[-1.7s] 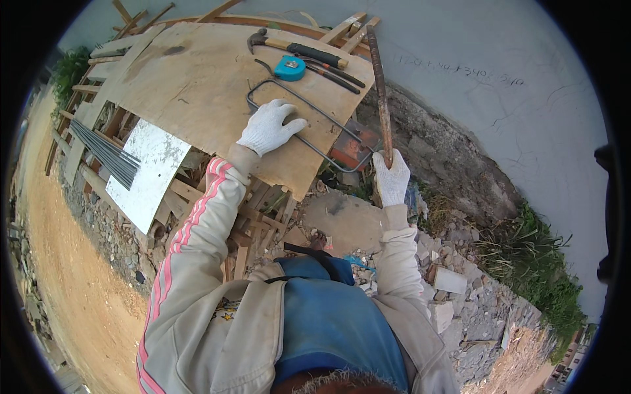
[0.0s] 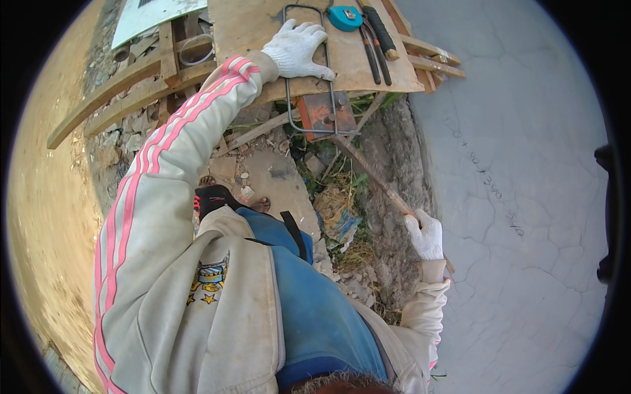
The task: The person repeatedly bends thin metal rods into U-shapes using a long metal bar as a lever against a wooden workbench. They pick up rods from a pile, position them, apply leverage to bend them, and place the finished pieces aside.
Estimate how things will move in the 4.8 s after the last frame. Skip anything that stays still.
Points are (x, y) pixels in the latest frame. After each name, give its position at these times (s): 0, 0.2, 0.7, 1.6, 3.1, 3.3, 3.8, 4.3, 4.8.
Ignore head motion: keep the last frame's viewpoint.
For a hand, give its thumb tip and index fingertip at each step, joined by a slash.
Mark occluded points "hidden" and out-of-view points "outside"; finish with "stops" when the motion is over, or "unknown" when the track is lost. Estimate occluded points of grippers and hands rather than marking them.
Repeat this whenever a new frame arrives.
thin steel rod bent into a rectangular loop: (328, 71) (327, 70) (327, 69) (332, 73) (340, 67) (340, 66) (342, 69) stops
long rusty metal bending bar: (396, 199) (398, 195) (394, 198) (354, 226) (274, 247) (250, 237) (205, 208) (181, 169) (221, 171)
left hand: (330, 74)/(323, 35) (330, 74)/(322, 35) (327, 74)/(323, 36) (332, 77)/(326, 37) (345, 81)/(337, 43) (345, 81)/(338, 44) (344, 84)/(340, 48) stops
right hand: (404, 218)/(414, 224) (406, 211)/(418, 217) (400, 212)/(412, 218) (352, 242)/(360, 255) (225, 321)/(213, 324) (194, 301)/(183, 304) (137, 257)/(139, 248) (122, 199)/(106, 196) (146, 192)/(135, 193)

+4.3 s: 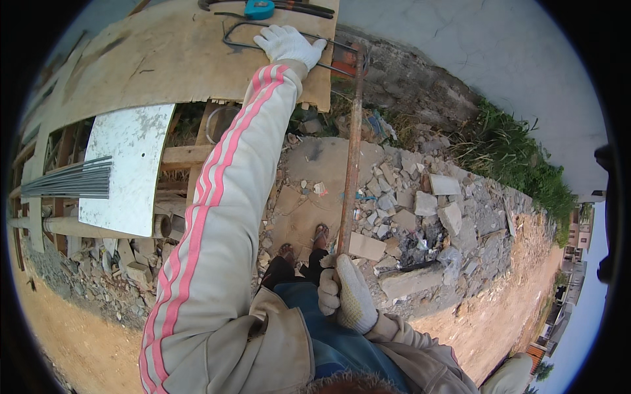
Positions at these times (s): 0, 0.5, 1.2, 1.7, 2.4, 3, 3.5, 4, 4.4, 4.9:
thin steel rod bent into a rectangular loop: (303, 34) (305, 34) (302, 35) (301, 35) (296, 37) (287, 39) (289, 46) (296, 41) (323, 23) (321, 21)
long rusty metal bending bar: (351, 177) (347, 160) (336, 152) (334, 149) (453, 128) (405, 88) (380, 65) (375, 58) (381, 58) (385, 53)
left hand: (320, 41)/(283, 30) (318, 42)/(283, 31) (317, 44)/(281, 32) (314, 43)/(279, 31) (280, 35)/(263, 30) (224, 46)/(217, 46) (227, 52)/(216, 56) (214, 41)/(201, 45) outside (254, 12)/outside
right hand: (345, 257)/(332, 279) (329, 245)/(321, 260) (298, 243)/(305, 261) (298, 245)/(305, 260) (422, 204)/(422, 207) (396, 90)/(395, 88) (367, 45)/(362, 43) (360, 47)/(355, 53) (373, 64)/(374, 67) (375, 55)/(371, 56)

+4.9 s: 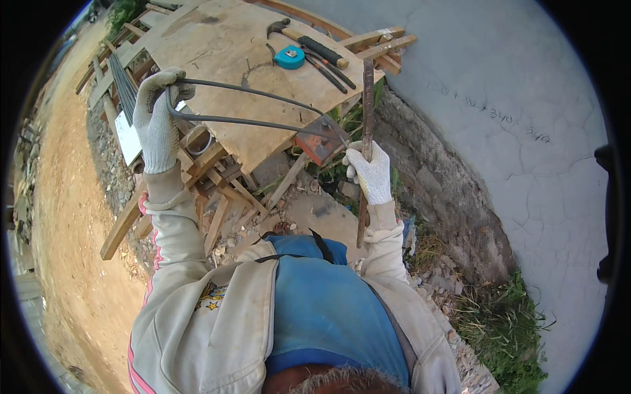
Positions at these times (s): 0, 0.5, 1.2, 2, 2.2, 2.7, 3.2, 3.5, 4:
thin steel rod bent into a rectangular loop: (260, 94) (259, 148) (258, 142) (262, 147) (261, 149) (264, 148) (265, 152) (264, 147) (266, 145)
long rusty metal bending bar: (367, 153) (356, 150) (353, 145) (350, 146) (350, 146) (352, 148) (352, 150) (351, 152) (354, 157)
left hand: (171, 87)/(174, 74) (195, 198)/(199, 191) (195, 187)/(198, 182) (202, 191)/(205, 195) (203, 194)/(206, 198) (200, 184)/(206, 189) (203, 192)/(208, 198) (199, 181)/(204, 183) (199, 174)/(204, 176)
right hand: (350, 150)/(351, 149) (341, 146)/(343, 154) (333, 141)/(345, 150) (330, 145)/(342, 154) (332, 145)/(345, 155) (334, 146)/(346, 159) (333, 149)/(342, 155) (333, 149)/(342, 153) (336, 154)/(343, 161)

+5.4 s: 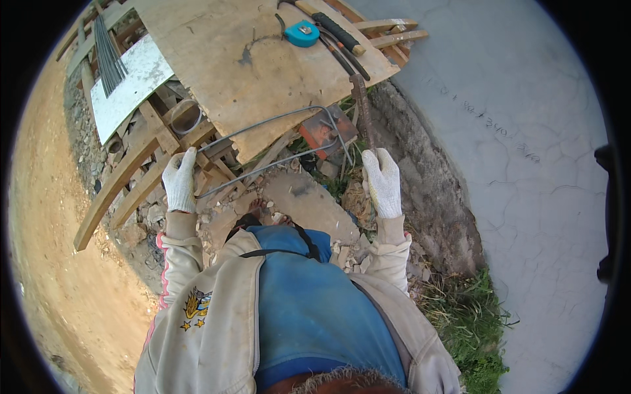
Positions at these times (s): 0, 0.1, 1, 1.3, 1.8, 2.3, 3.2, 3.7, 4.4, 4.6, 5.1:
long rusty metal bending bar: (375, 163) (384, 171) (404, 183) (403, 191) (408, 198) (413, 174) (414, 169) (412, 165) (390, 215) (384, 223) (362, 228)
left hand: (191, 149)/(195, 156) (192, 149)/(195, 156) (190, 145)/(193, 152) (190, 146)/(193, 152) (190, 146)/(193, 151) (192, 145)/(193, 152) (191, 146)/(194, 153) (192, 146)/(196, 154) (197, 145)/(201, 161) (201, 143)/(205, 158) (209, 142)/(213, 157)
right hand: (366, 153)/(364, 162) (377, 168)/(372, 173) (395, 189)/(398, 178) (393, 194)/(400, 188) (389, 189)/(398, 187) (392, 174)/(405, 172) (391, 169)/(409, 167) (450, 187)/(459, 189) (403, 261)/(411, 262) (386, 271)/(395, 273) (349, 284)/(358, 291)

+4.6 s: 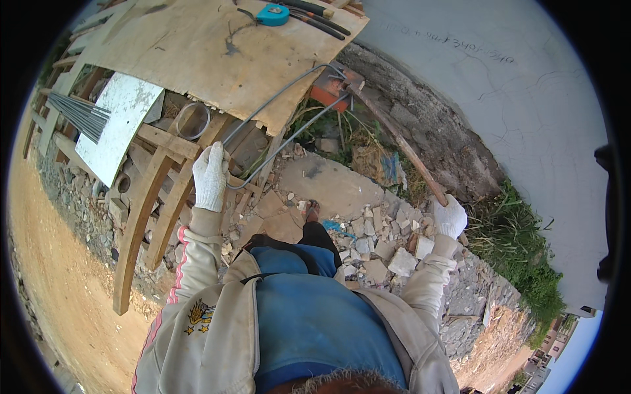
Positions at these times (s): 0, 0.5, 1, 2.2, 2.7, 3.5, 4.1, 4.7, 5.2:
thin steel rod bent into a rectangular loop: (273, 98) (275, 98) (273, 96) (274, 102) (280, 96) (279, 97) (280, 100) (280, 100) (289, 102)
long rusty metal bending bar: (412, 158) (397, 167) (392, 163) (363, 206) (375, 195) (359, 205) (301, 209) (250, 181) (301, 229)
left hand: (217, 142)/(226, 156) (225, 137)/(233, 151) (221, 136)/(230, 149) (235, 134)/(244, 147) (239, 133)/(248, 147) (238, 137)/(245, 151) (235, 139)/(243, 153) (235, 138)/(243, 152) (249, 146)/(259, 151)
right hand: (433, 200)/(442, 200) (408, 224)/(417, 229) (413, 226)/(419, 231) (351, 285)/(357, 291) (370, 282)/(374, 288) (352, 297)/(347, 300) (271, 289)/(264, 299) (191, 232)/(196, 237) (271, 298)/(280, 300)

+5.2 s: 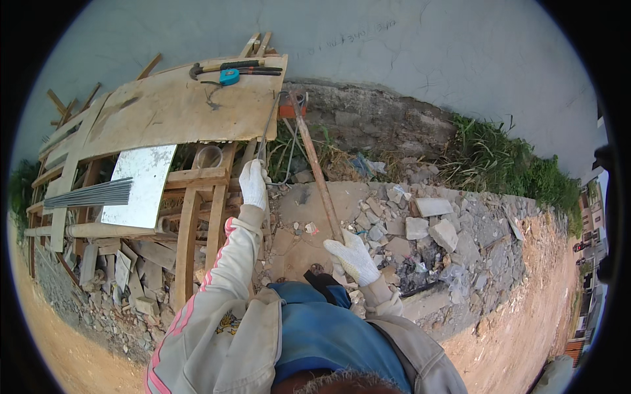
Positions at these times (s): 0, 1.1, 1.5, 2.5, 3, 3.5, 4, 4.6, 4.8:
thin steel rod bent into a rectangular loop: (270, 120) (291, 158) (284, 115) (259, 91) (251, 92) (255, 91) stops
long rusty metal bending bar: (318, 177) (374, 142) (367, 139) (319, 124) (319, 132) (339, 135) (345, 145) (361, 151) (370, 158)
left hand: (256, 160)/(264, 162) (223, 197)/(223, 204) (202, 128)/(194, 133) (219, 93)/(217, 92) (298, 118)/(294, 110) (300, 120)/(293, 118) (302, 120)/(294, 119) (297, 118)/(290, 117) (296, 117)/(289, 116)
right hand: (325, 242)/(332, 245) (366, 145)/(351, 149) (356, 139)/(346, 139) (307, 105)/(309, 113) (302, 107)/(306, 118) (336, 137)/(337, 137) (345, 145)/(346, 148) (343, 135)/(350, 144) (363, 152)/(369, 161)

